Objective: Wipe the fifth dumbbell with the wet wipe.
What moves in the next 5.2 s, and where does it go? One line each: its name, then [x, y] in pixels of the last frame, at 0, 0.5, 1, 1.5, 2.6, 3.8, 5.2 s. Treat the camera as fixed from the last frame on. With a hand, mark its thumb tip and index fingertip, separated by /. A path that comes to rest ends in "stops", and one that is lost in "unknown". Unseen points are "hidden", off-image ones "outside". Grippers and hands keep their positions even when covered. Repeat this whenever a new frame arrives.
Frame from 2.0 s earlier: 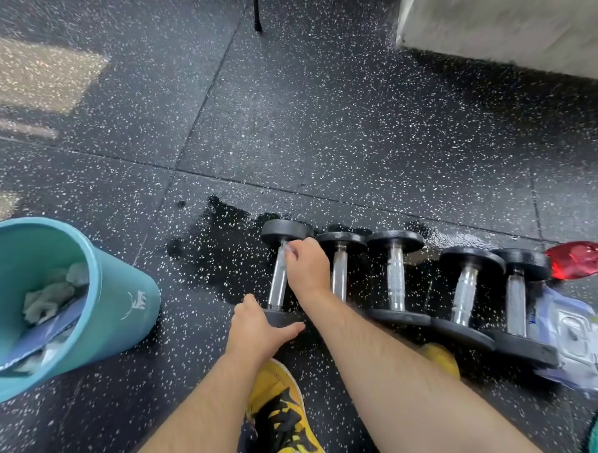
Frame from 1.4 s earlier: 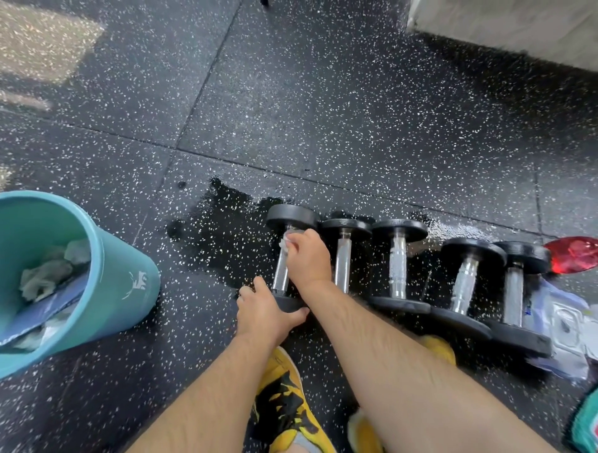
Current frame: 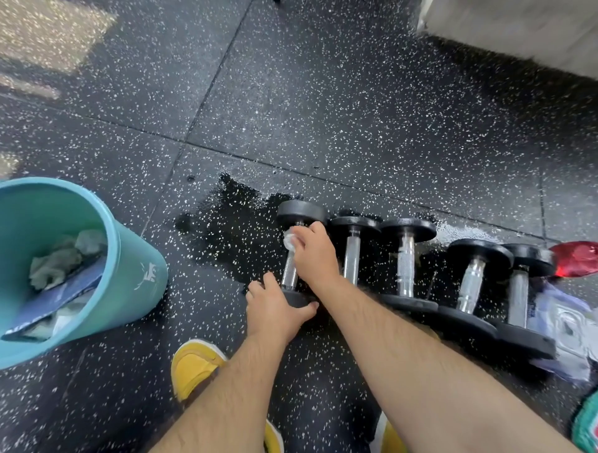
crumpled white wet wipe: [290, 241] [288, 246] [288, 249] [293, 241] [288, 253] [290, 255] [287, 285]
left hand: [318, 304]/[274, 282] [317, 305]/[276, 281] [318, 304]/[274, 279] [315, 307]/[273, 280] [318, 304]/[277, 281] [318, 304]/[277, 282] [319, 302]/[265, 269]
right hand: [295, 238]/[290, 232] [294, 242]/[287, 240] [297, 242]/[290, 240] [301, 253]/[294, 251] [298, 249]/[301, 245] [289, 267]/[282, 260] [293, 285]/[283, 284]

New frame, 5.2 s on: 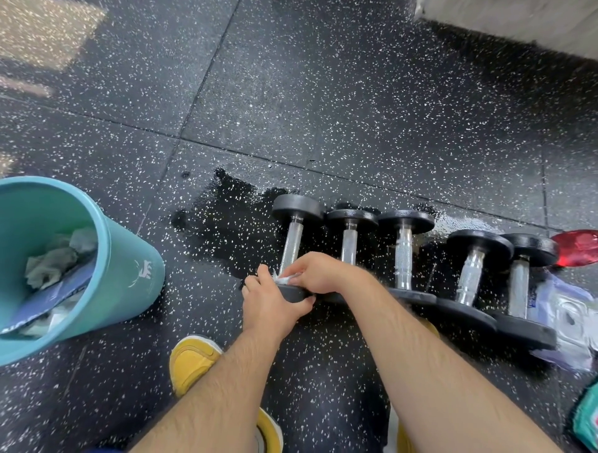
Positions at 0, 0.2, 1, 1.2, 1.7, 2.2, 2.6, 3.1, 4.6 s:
black dumbbell with chrome handle: [291, 249] [291, 249] [290, 251] [290, 251] [282, 258] [287, 263] stops
crumpled white wet wipe: [283, 279] [282, 279] [296, 226] [294, 224] [285, 231] [294, 236] [289, 234] [285, 236] [285, 248]
left hand: [316, 296]/[261, 264] [314, 297]/[260, 264] [314, 296]/[263, 265] [314, 297]/[264, 266] [313, 310]/[268, 286] [313, 307]/[254, 276] [305, 309]/[259, 278] [313, 310]/[265, 281] [316, 310]/[266, 280]
right hand: [289, 280]/[279, 279] [287, 280]/[277, 279] [309, 222]/[306, 230] [305, 221]/[307, 231] [291, 234]/[288, 238] [306, 238]/[304, 245] [292, 233]/[292, 244] [291, 239]/[283, 237] [292, 248]/[281, 252]

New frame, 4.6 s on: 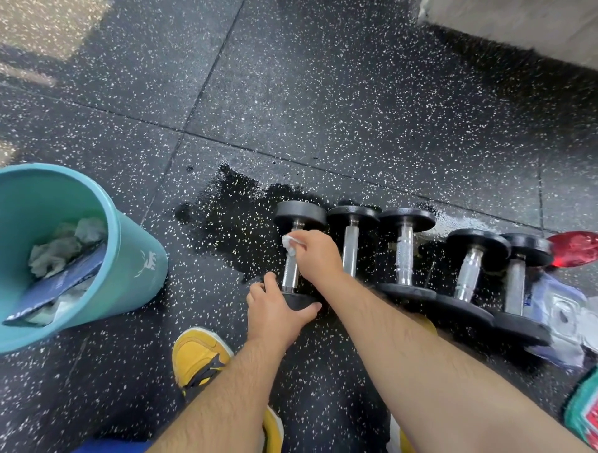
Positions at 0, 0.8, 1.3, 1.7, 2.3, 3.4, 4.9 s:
crumpled white wet wipe: [289, 243] [288, 245] [286, 261] [284, 265] [284, 282] [296, 239] [303, 242]
left hand: [320, 304]/[269, 273] [321, 304]/[270, 273] [319, 304]/[271, 274] [320, 304]/[271, 274] [320, 304]/[270, 273] [319, 304]/[269, 271] [278, 312]/[272, 297]
right hand: [296, 243]/[285, 246] [296, 248]/[286, 253] [300, 266]/[287, 274] [298, 270]/[287, 277] [291, 280]/[276, 280] [304, 242]/[295, 245] [288, 245]/[300, 243]

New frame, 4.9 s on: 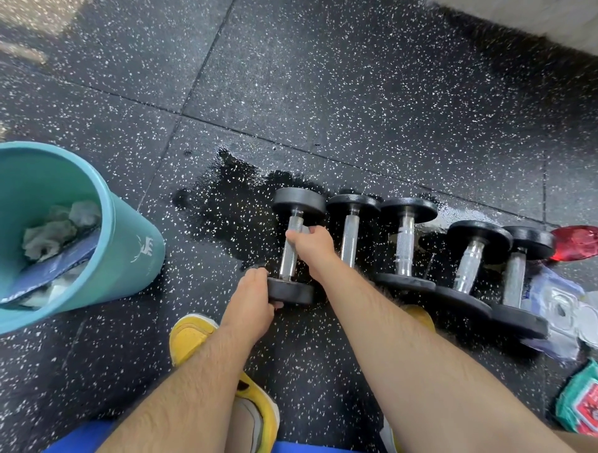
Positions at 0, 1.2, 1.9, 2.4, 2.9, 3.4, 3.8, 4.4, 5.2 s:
crumpled white wet wipe: [303, 231] [280, 212] [281, 219] [281, 214] [279, 225] [277, 226] [280, 230] [287, 233] [280, 246]
left hand: [276, 300]/[270, 285] [299, 301]/[283, 277] [300, 300]/[288, 273] [302, 301]/[289, 274] [300, 302]/[287, 279] [298, 302]/[284, 279] stops
right hand: [287, 234]/[300, 232] [284, 216]/[281, 221] [281, 220]/[281, 219] [283, 210]/[282, 223] [283, 226]/[278, 232] [284, 226]/[280, 230] [287, 229]/[285, 233] [292, 234]/[291, 240] [284, 244]/[281, 241]

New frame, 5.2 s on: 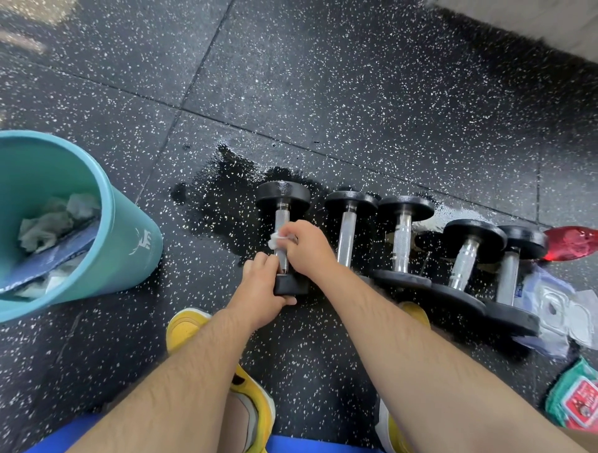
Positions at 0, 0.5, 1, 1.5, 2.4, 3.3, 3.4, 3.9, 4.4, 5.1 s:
black dumbbell with chrome handle: [281, 238] [281, 238] [281, 238] [281, 238] [280, 237] [287, 236] [285, 236] [294, 238] stops
crumpled white wet wipe: [278, 241] [273, 242] [278, 248] [275, 264] [274, 262] [289, 241] [287, 242] [293, 245] [294, 220] [293, 214]
left hand: [297, 298]/[279, 277] [297, 297]/[280, 273] [295, 298]/[278, 267] [293, 296]/[272, 252] [292, 297]/[273, 258] [277, 292]/[285, 264] [273, 295]/[283, 267] [294, 295]/[291, 264] [293, 293]/[291, 267] [292, 294]/[289, 269]
right hand: [283, 239]/[280, 236] [279, 240]/[277, 241] [280, 249]/[278, 248] [273, 266]/[274, 266] [274, 261]/[283, 269] [282, 246]/[279, 238] [282, 246]/[276, 239] [289, 233]/[307, 236] [297, 230]/[290, 218] [305, 219]/[297, 210]

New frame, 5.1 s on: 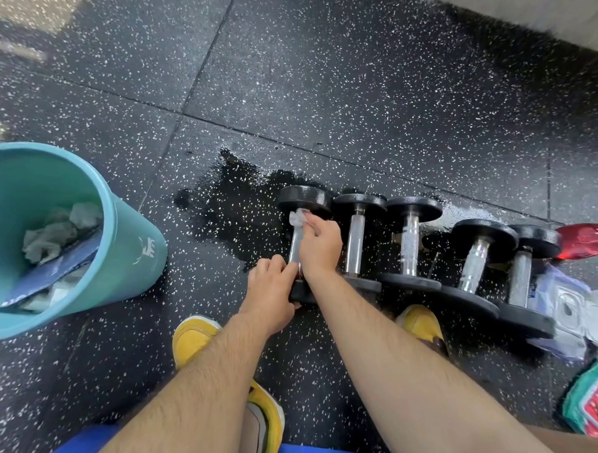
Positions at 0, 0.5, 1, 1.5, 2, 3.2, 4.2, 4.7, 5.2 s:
crumpled white wet wipe: [298, 218] [293, 224] [297, 220] [295, 224] [293, 228] [289, 243] [292, 237] [289, 250] [290, 264]
right hand: [310, 223]/[302, 213] [291, 221]/[288, 224] [298, 218]/[297, 233] [294, 219]/[294, 225] [297, 219]/[291, 222] [293, 236]/[287, 240] [296, 233]/[290, 238] [294, 251]/[288, 254] [294, 266]/[289, 269]

